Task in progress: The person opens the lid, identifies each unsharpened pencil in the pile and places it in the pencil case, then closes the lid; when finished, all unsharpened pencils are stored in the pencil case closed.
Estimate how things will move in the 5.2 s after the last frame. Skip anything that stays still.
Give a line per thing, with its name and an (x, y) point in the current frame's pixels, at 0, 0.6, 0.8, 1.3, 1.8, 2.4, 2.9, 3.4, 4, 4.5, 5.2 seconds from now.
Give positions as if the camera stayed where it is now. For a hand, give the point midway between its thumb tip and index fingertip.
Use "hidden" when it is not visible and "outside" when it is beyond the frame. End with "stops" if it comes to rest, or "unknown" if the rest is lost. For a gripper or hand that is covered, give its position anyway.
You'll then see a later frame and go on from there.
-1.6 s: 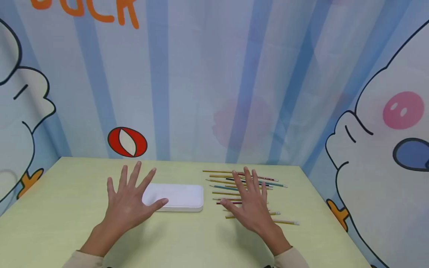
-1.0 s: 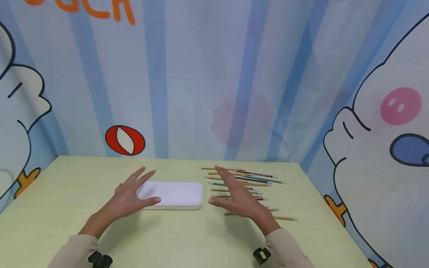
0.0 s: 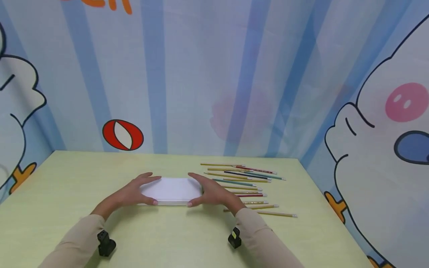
left hand: (164, 186) (165, 188) (165, 189) (164, 188) (165, 188) (165, 189) (165, 188) (165, 188) (156, 183) (153, 181) (150, 179)
right hand: (190, 184) (187, 186) (187, 187) (186, 188) (186, 187) (187, 188) (187, 187) (187, 187) (190, 178) (194, 168) (198, 155)

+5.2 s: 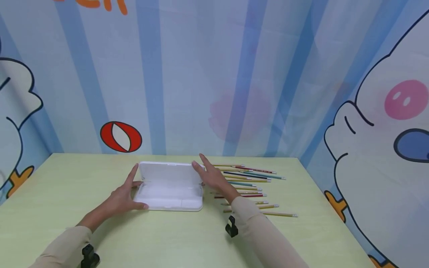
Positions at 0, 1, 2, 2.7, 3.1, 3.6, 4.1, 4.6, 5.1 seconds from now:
left hand: (149, 181) (157, 187) (158, 192) (158, 192) (158, 192) (152, 194) stops
right hand: (197, 156) (202, 153) (203, 152) (205, 151) (219, 152) (228, 155) (224, 155) (219, 158) (220, 159)

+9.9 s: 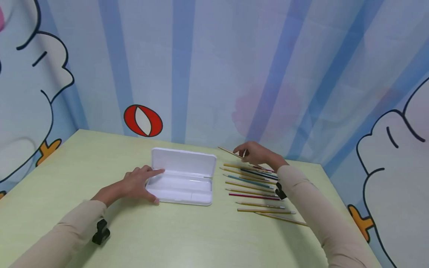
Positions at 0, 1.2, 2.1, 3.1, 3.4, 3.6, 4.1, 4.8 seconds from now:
thin yellow unsharpened pencil: (242, 158) (221, 171) (194, 182) (183, 186) (180, 186) (175, 188) stops
right hand: (235, 155) (216, 169) (192, 179) (182, 182) (181, 181) (181, 181) (190, 178) (227, 162)

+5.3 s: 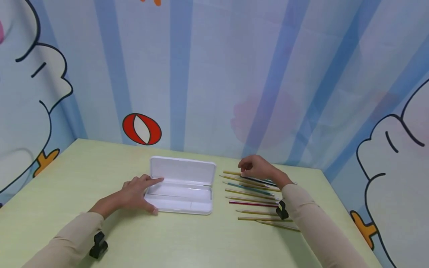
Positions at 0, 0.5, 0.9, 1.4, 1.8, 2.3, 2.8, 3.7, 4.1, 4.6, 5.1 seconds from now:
yellow unsharpened pencil: (239, 174) (239, 174) (239, 174) (241, 175) (241, 175) (242, 175) (243, 172) (248, 171) (250, 171) (246, 169) (236, 168)
right hand: (237, 168) (239, 168) (239, 171) (238, 171) (238, 172) (240, 173) (239, 170) (239, 164) (238, 162) (234, 161) (225, 162)

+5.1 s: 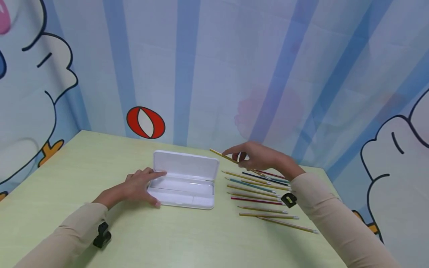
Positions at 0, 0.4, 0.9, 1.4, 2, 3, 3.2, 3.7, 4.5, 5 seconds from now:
yellow unsharpened pencil: (241, 165) (231, 167) (212, 172) (196, 180) (188, 186) (183, 188) stops
right hand: (229, 158) (218, 161) (202, 167) (189, 176) (183, 180) (178, 183) (178, 184) (180, 181) (202, 174) (228, 172)

